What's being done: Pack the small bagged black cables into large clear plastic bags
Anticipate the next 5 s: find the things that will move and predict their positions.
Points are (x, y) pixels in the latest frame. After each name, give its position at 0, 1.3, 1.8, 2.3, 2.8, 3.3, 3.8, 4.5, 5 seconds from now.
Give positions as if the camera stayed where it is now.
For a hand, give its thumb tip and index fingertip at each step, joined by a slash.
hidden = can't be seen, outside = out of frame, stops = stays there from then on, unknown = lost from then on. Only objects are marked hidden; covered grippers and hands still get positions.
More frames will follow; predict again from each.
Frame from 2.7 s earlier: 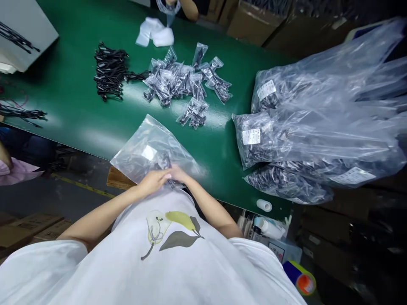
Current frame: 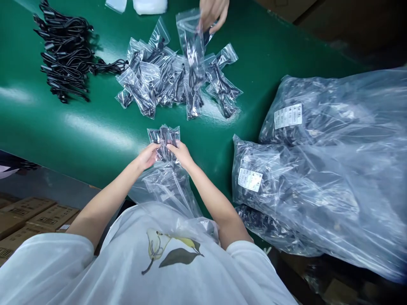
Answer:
large clear plastic bag: (167, 188) (167, 188) (167, 188) (167, 188) (167, 188) (167, 188) (167, 188) (167, 190) (159, 196)
bunch of bagged black cables: (164, 142) (151, 143) (153, 146) (158, 156) (162, 170) (185, 242) (172, 262) hidden hidden
small bagged black cable: hidden (200, 119) (182, 135) hidden hidden hidden hidden hidden hidden
left hand: (162, 146)/(163, 143) (159, 148)/(159, 143) (162, 157)/(163, 148) (162, 171)/(163, 160) (167, 198)/(168, 164) (187, 259)/(190, 219) (170, 282)/(187, 233) (163, 296)/(153, 279) outside
right hand: (167, 144)/(167, 142) (201, 115)/(196, 117) (178, 138)/(179, 135) (161, 157)/(165, 151) (146, 177)/(160, 159) (167, 246)/(179, 214) (153, 269)/(166, 229) unknown

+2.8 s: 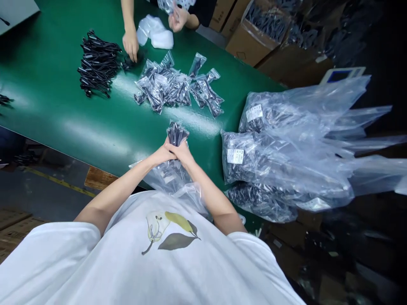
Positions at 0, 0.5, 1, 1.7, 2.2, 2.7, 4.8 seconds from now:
large clear plastic bag: (170, 178) (170, 178) (170, 178) (171, 173) (165, 176) (165, 176) (160, 169)
bunch of bagged black cables: (177, 136) (203, 156) (197, 162) hidden hidden hidden hidden
left hand: (180, 157)/(180, 134) (206, 167)/(203, 155) (199, 170)/(203, 159) (183, 225)/(172, 220) (173, 243)/(159, 241) (149, 178)/(158, 163) (181, 132)/(173, 132)
right hand: (165, 141)/(173, 133) (190, 166)/(195, 152) (185, 172)/(188, 157) unknown

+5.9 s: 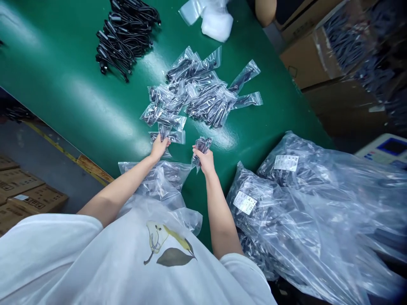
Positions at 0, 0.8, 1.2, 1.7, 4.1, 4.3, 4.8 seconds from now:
bunch of bagged black cables: (162, 141) (136, 140) (160, 144) (171, 156) hidden hidden hidden
small bagged black cables: (202, 149) (179, 130) (184, 148) hidden hidden hidden hidden
left hand: (168, 137)/(167, 136) (143, 140)/(139, 137) (165, 150)/(169, 142) (167, 171)/(174, 154) outside/(140, 299) (156, 184)/(164, 175) (159, 116)/(156, 112)
right hand: (194, 149)/(193, 146) (172, 130)/(170, 127) (174, 153)/(178, 148) (170, 164)/(180, 151) unknown

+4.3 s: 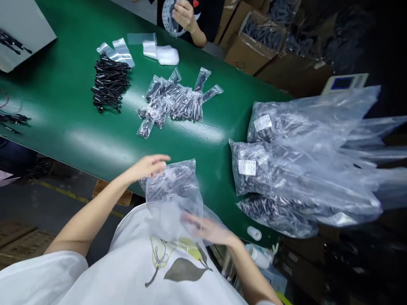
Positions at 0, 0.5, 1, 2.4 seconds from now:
bunch of bagged black cables: hidden (148, 126) (171, 135) (164, 137)
small bagged black cable: hidden (196, 107) (197, 139) (199, 111)
left hand: (165, 167)/(170, 161) (152, 129)/(149, 127) (175, 139)/(172, 132) (172, 138)/(167, 139)
right hand: (192, 227)/(185, 217) (196, 114)/(194, 107) (195, 143)/(196, 140) (197, 113)/(199, 108)

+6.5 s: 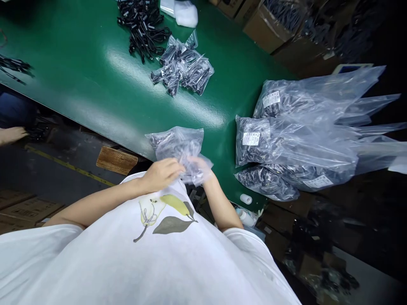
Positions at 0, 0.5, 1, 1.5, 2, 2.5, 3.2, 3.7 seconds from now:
bunch of bagged black cables: hidden hidden hidden (195, 74) (188, 103) (189, 105) (185, 108) (192, 111)
small bagged black cable: hidden hidden hidden hidden hidden hidden (209, 105) (212, 118)
left hand: (180, 172)/(182, 173) (191, 191)/(197, 200) (174, 127)/(178, 131) (194, 97)/(197, 90) (189, 110)/(182, 108) (170, 114)/(171, 111) (175, 110)/(169, 112) (178, 108)/(174, 109)

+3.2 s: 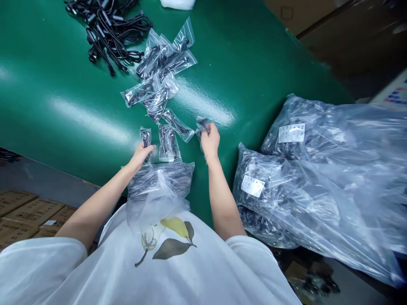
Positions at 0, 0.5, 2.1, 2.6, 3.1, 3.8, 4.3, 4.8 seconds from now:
large clear plastic bag: (159, 188) (159, 188) (160, 199) (158, 205) (158, 201) (163, 186) stops
bunch of bagged black cables: (169, 142) (178, 146) hidden hidden hidden hidden hidden hidden
small bagged black cable: (203, 131) (206, 148) (206, 148) (206, 148) (206, 148) (202, 148) (208, 146) (158, 101)
small bagged black cable: hidden hidden hidden hidden hidden (158, 108) (152, 129) (129, 102)
left hand: (155, 147)/(148, 148) (159, 143)/(155, 141) (150, 254)/(151, 237) (153, 290)/(162, 277) outside/(164, 293) (163, 134)/(157, 126) (159, 130)/(156, 133) (140, 104)/(135, 96)
right hand: (204, 130)/(201, 127) (181, 146)/(178, 148) unknown

